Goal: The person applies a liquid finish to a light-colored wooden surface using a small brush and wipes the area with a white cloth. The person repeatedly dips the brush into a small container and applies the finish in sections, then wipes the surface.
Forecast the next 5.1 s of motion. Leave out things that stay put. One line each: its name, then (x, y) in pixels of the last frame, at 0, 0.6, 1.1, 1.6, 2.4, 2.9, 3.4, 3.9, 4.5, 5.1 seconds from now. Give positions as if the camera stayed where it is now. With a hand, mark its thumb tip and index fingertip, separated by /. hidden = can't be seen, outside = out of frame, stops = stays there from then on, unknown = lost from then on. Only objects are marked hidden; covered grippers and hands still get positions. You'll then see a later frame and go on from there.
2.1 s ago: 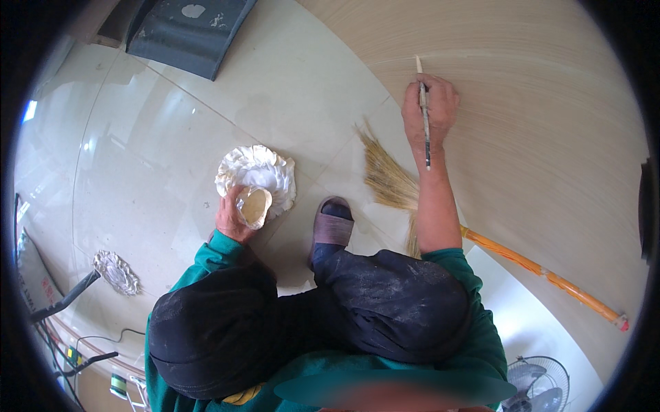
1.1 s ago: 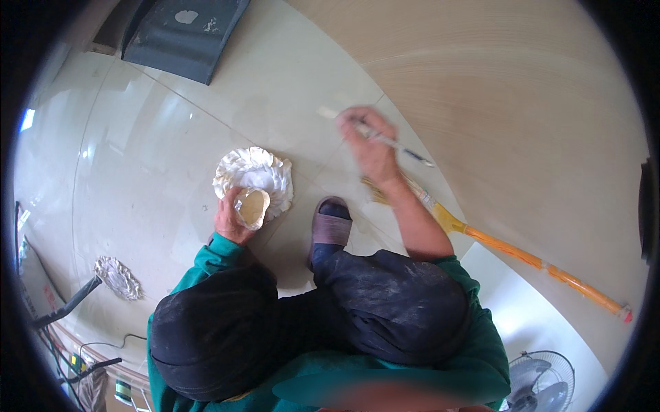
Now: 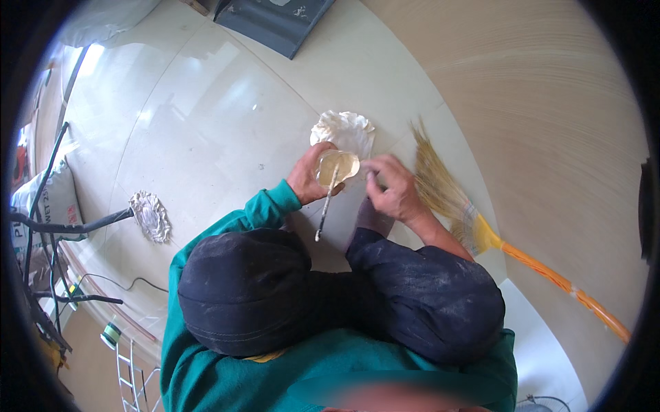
small thin paintbrush: (328, 200) (307, 206) (306, 201) (307, 198) (304, 193) (300, 190) (311, 152) (284, 159) (284, 139) (284, 119)
small clear plastic cup of beige finish: (336, 168) (336, 183) (334, 175) (329, 173) (329, 166) (336, 157) (329, 120) hidden hidden (306, 90)
round ruffled white cloth: (343, 136) (357, 160) hidden (488, 80) (433, 133) (496, 63) (414, 183) (408, 168) stops
left hand: (342, 187)/(335, 150) (337, 201)/(338, 161) (337, 194)/(334, 155) (334, 192)/(329, 153) (333, 187)/(330, 146) (338, 180)/(335, 135) (336, 152)/(325, 98) (330, 148)/(325, 96) (318, 154)/(315, 100) (331, 123)/(310, 68)
right hand: (365, 180)/(365, 158) (362, 176)/(360, 157) (599, 114)/(623, 101) (475, 94)/(468, 71) (442, 135)/(442, 121) (499, 77)/(511, 81) (405, 164)/(407, 158) (267, 170)/(66, 171) unknown

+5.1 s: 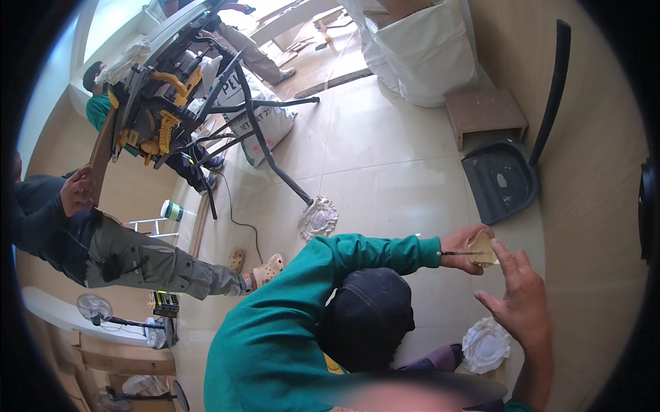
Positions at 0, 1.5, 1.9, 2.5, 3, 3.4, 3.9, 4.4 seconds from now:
small thin paintbrush: (461, 253) (515, 266) (522, 266) (523, 268) (523, 270) (518, 273) stops
small clear plastic cup of beige finish: (482, 248) (487, 265) stops
right hand: (484, 292)/(497, 242) (506, 261)/(508, 263) (509, 262)/(509, 264) (507, 261)/(507, 263) (505, 261)/(507, 266) stops

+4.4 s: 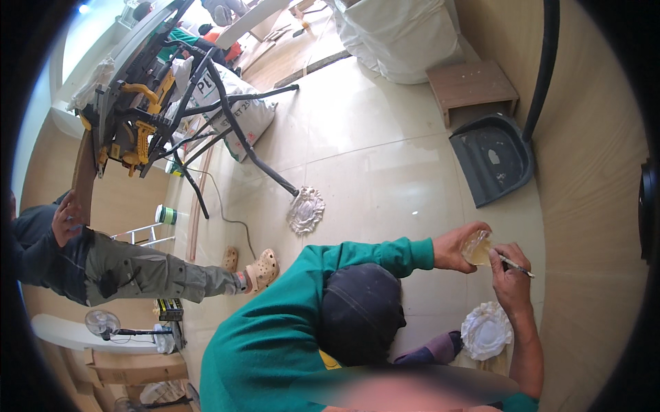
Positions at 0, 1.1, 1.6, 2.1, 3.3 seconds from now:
small thin paintbrush: (509, 263) (536, 284) (535, 297) (531, 302) (527, 304)
small clear plastic cup of beige finish: (478, 248) (480, 251) (475, 253) (476, 263) (413, 294)
left hand: (471, 269)/(488, 232) (472, 273)/(491, 233) (470, 271)/(487, 235) (468, 280)/(488, 247) (410, 303)/(422, 283)
right hand: (494, 252)/(496, 254) (525, 270)/(521, 273) (520, 281)/(517, 284) (521, 283)/(513, 291) (533, 290)/(536, 287)

